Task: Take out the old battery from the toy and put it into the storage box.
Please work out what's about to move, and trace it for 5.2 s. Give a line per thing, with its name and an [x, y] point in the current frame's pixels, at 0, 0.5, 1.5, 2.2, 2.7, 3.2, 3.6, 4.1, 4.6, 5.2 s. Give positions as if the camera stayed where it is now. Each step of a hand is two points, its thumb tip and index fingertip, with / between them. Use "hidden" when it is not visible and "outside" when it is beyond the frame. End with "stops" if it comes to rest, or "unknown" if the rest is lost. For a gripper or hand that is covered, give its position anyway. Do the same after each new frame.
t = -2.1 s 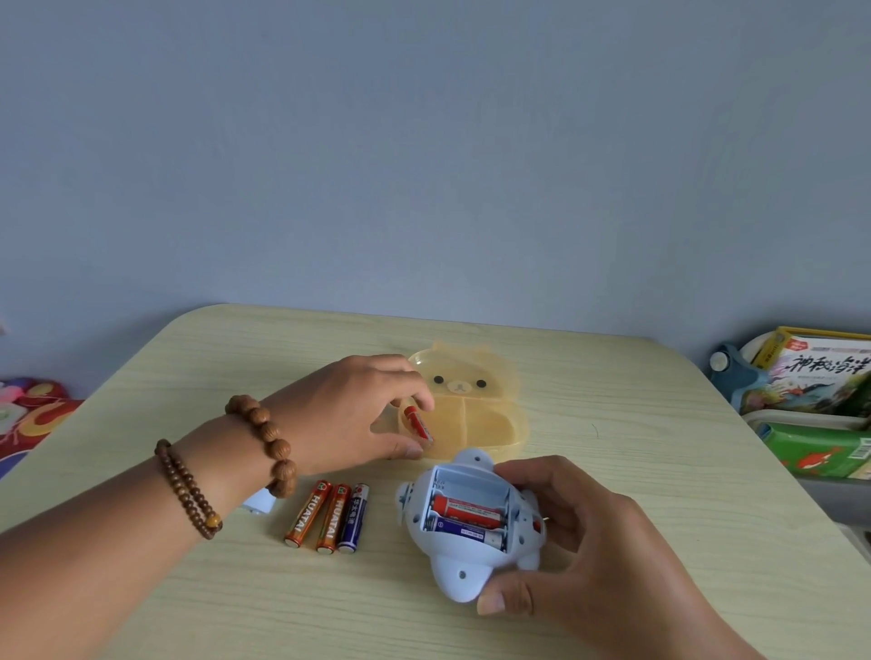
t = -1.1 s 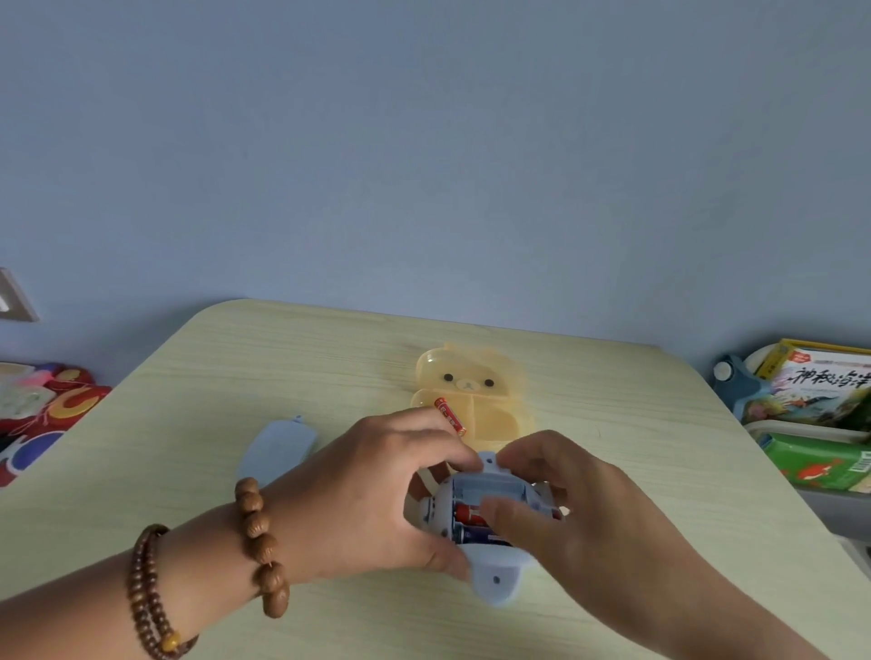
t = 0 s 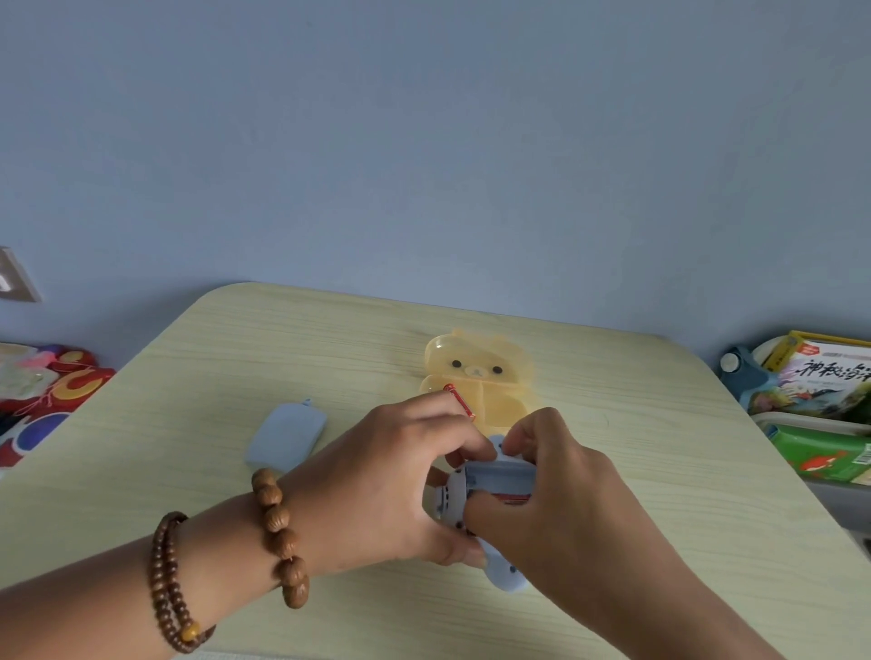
light blue plastic toy: [493, 506] [494, 507] [500, 508] [498, 510] [498, 511] [494, 510] [504, 515] [531, 506] [534, 502] [539, 495]
red battery: [512, 499] [516, 497] [551, 410] [459, 381] hidden hidden hidden hidden [470, 404] [470, 404]
left hand: [492, 569]/[499, 465] [495, 562]/[498, 468] [484, 560]/[489, 459] [480, 558]/[489, 456] [480, 553]/[489, 454] [477, 555]/[487, 459] [497, 549]/[502, 466] [569, 525]/[528, 448] [561, 522]/[525, 437] [577, 502]/[526, 443]
right hand: [460, 488]/[504, 452] [485, 475]/[505, 449] [536, 456]/[535, 384] [457, 420]/[444, 363] [448, 430]/[433, 380] [517, 489]/[492, 378] [525, 602]/[517, 468] [522, 597]/[517, 480] [519, 591]/[522, 482] [529, 586]/[525, 483]

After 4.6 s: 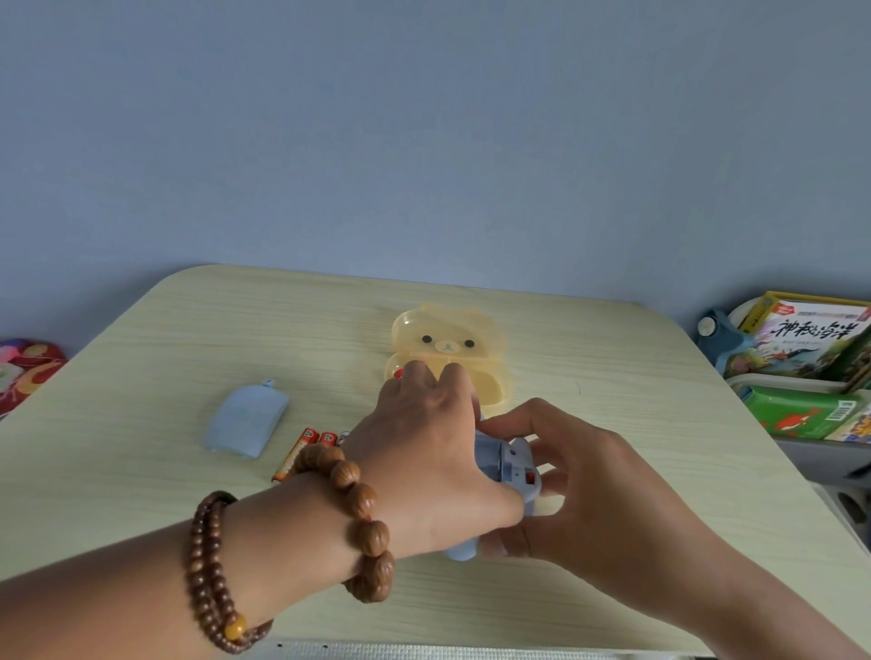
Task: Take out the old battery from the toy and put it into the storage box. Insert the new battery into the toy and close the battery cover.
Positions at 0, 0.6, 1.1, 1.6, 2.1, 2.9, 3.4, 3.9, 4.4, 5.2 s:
light blue plastic toy: [493, 471] [497, 463] [493, 471] [470, 473] [467, 465] stops
dark blue battery: hidden hidden [480, 488] [424, 410] [399, 341] [405, 381] [406, 377] [414, 386] [407, 384] [407, 384]
left hand: [520, 489]/[485, 407] [531, 469]/[484, 412] [524, 500]/[491, 475] [460, 368]/[451, 357] [408, 370]/[417, 326] [419, 394]/[431, 361] [445, 397]/[439, 355] [445, 405]/[454, 370] [447, 405]/[446, 348] [384, 498]/[427, 380]
right hand: [476, 560]/[479, 452] [489, 554]/[483, 452] [490, 548]/[490, 443] [481, 557]/[485, 433] [470, 548]/[480, 428] [472, 549]/[481, 424] [473, 551]/[480, 426] [471, 547]/[478, 427] [471, 543]/[478, 425] [476, 547]/[474, 419]

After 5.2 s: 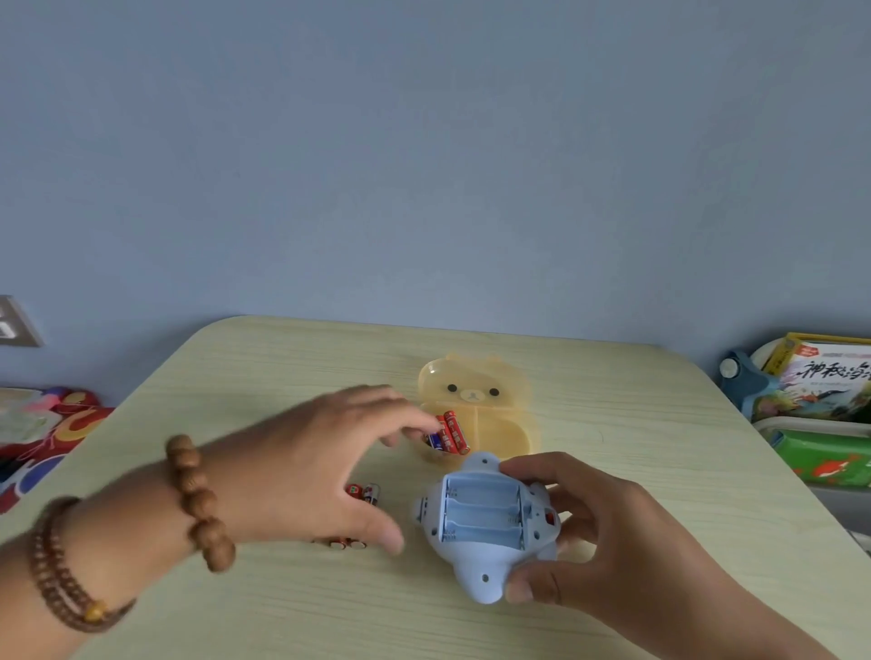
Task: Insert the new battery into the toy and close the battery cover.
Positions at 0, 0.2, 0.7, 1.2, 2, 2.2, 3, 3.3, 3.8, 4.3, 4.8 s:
orange Huatai battery: [351, 493] [351, 493] [383, 456] [472, 463] [487, 483] [491, 487] [491, 493] [466, 493] [468, 494] [472, 491] [487, 493]
orange Huatai battery: [343, 516] [343, 516] [343, 516] [343, 516] [343, 516] [343, 516] [343, 516] [343, 516] [342, 487] [397, 492] [458, 498]
left hand: [411, 556]/[450, 433] [331, 565]/[385, 447] [413, 481]/[429, 446] [487, 480]/[492, 452] [499, 496]/[513, 477] [500, 504]/[493, 486] [497, 537]/[502, 486] [360, 562]/[423, 415] [360, 530]/[392, 467] [455, 451]/[438, 456] [473, 515]/[481, 486]
right hand: [505, 610]/[497, 474] [504, 611]/[495, 478] [496, 608]/[491, 481] [496, 603]/[490, 476] [500, 592]/[486, 480] [497, 591]/[487, 477] [501, 589]/[488, 482] [500, 598]/[491, 477] stops

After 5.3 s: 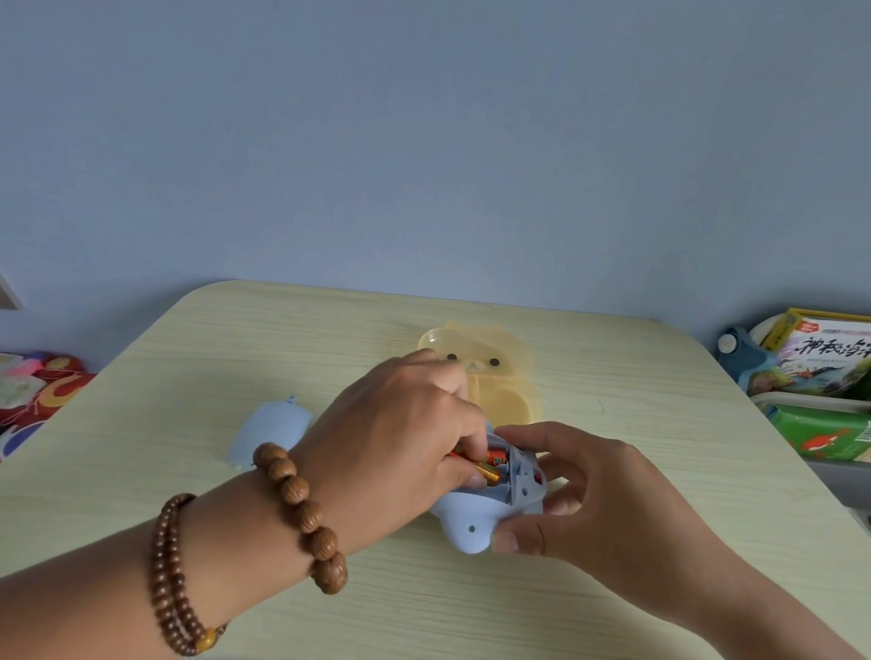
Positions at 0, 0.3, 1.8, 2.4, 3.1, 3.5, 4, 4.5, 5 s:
light blue plastic toy: [482, 490] [480, 491] [464, 488] [476, 498] [481, 503] [481, 503] [486, 498] [475, 494] [481, 501]
orange Huatai battery: [494, 456] [492, 455] [463, 460] [489, 464] hidden hidden [489, 462] [471, 467] [475, 471]
orange Huatai battery: [479, 468] [483, 474] [461, 480] [473, 484] hidden hidden [487, 485] [471, 488] [472, 493]
dark blue battery: [360, 492] [360, 492] [360, 492] [470, 438] [483, 502] [481, 507] [476, 508] [471, 510] [475, 522]
left hand: [494, 479]/[486, 453] [489, 487]/[477, 462] [386, 535]/[416, 416] [481, 462]/[496, 417] [485, 493]/[509, 481] [485, 498]/[500, 499] [493, 529]/[445, 528] [484, 545]/[499, 428] [488, 558]/[503, 430]
right hand: [495, 559]/[490, 439] [490, 557]/[488, 439] [486, 570]/[478, 447] [491, 572]/[482, 449] [495, 575]/[485, 447] [492, 573]/[485, 446] [495, 563]/[483, 447] [501, 499]/[482, 450] [501, 496]/[491, 442]

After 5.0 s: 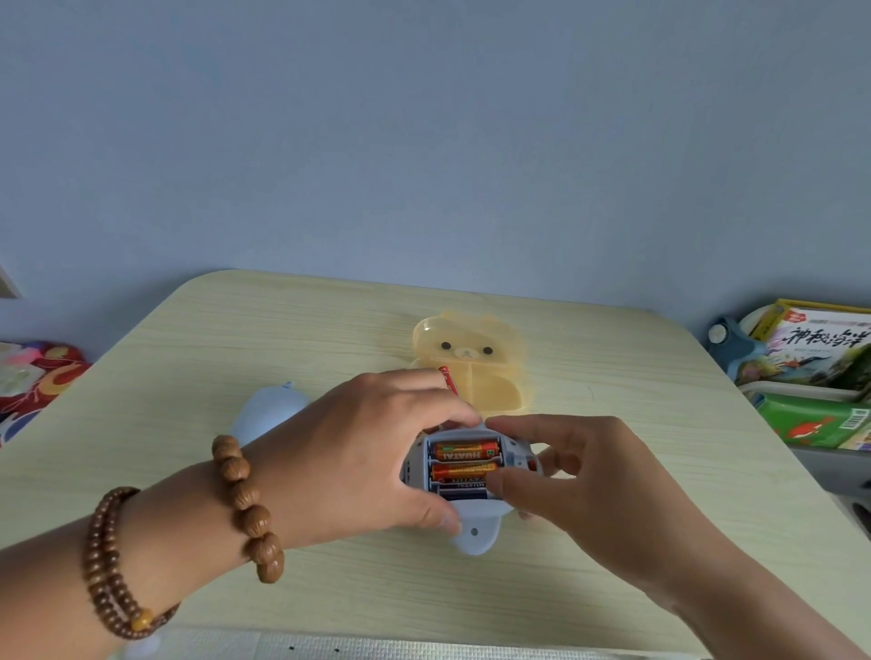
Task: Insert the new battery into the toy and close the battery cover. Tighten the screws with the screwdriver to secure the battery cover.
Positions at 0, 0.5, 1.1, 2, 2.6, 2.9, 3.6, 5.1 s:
light blue battery cover: [267, 411] [267, 411] [397, 392] [455, 454] [448, 466] [450, 473] [455, 483] [454, 487]
left hand: [476, 532]/[493, 412] [351, 394]/[306, 347] [425, 450]/[430, 356] [455, 513]/[499, 400] [451, 520]/[483, 419] [448, 524]/[482, 426] [467, 555]/[476, 456] [464, 544]/[501, 445]
right hand: [491, 475]/[481, 424] [488, 549]/[480, 433] [479, 544]/[471, 441] [477, 538]/[463, 453] [500, 424]/[467, 446] [498, 452]/[466, 436] [504, 448]/[476, 432] [603, 445]/[581, 447]

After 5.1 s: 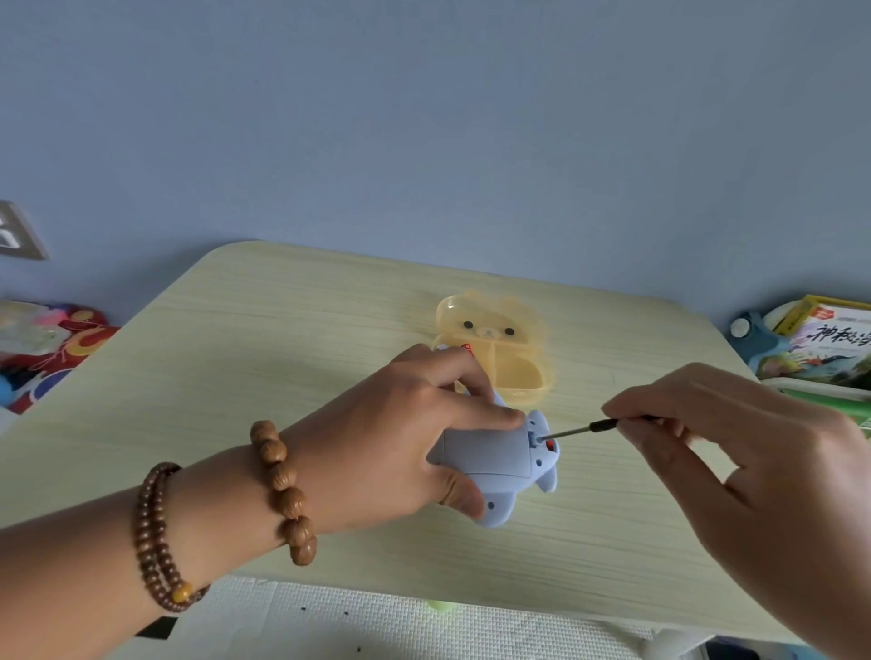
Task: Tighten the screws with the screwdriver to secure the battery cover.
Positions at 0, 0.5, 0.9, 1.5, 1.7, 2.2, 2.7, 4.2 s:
small black-handled screwdriver: [599, 426] [573, 417] [585, 414] [565, 433] [569, 428] [566, 427] [563, 434] [605, 419]
left hand: [489, 511]/[528, 419] [502, 515]/[540, 423] [500, 514]/[538, 424] [503, 518]/[545, 423] [506, 516]/[547, 416] [504, 516]/[548, 417] [504, 516]/[549, 422] [500, 512]/[542, 419]
right hand: [636, 420]/[612, 422] [570, 386]/[557, 395] [583, 424]/[512, 391] [558, 426]/[504, 386] [555, 410]/[511, 368] [552, 415]/[519, 362] [568, 422]/[507, 390] [607, 422]/[615, 402]

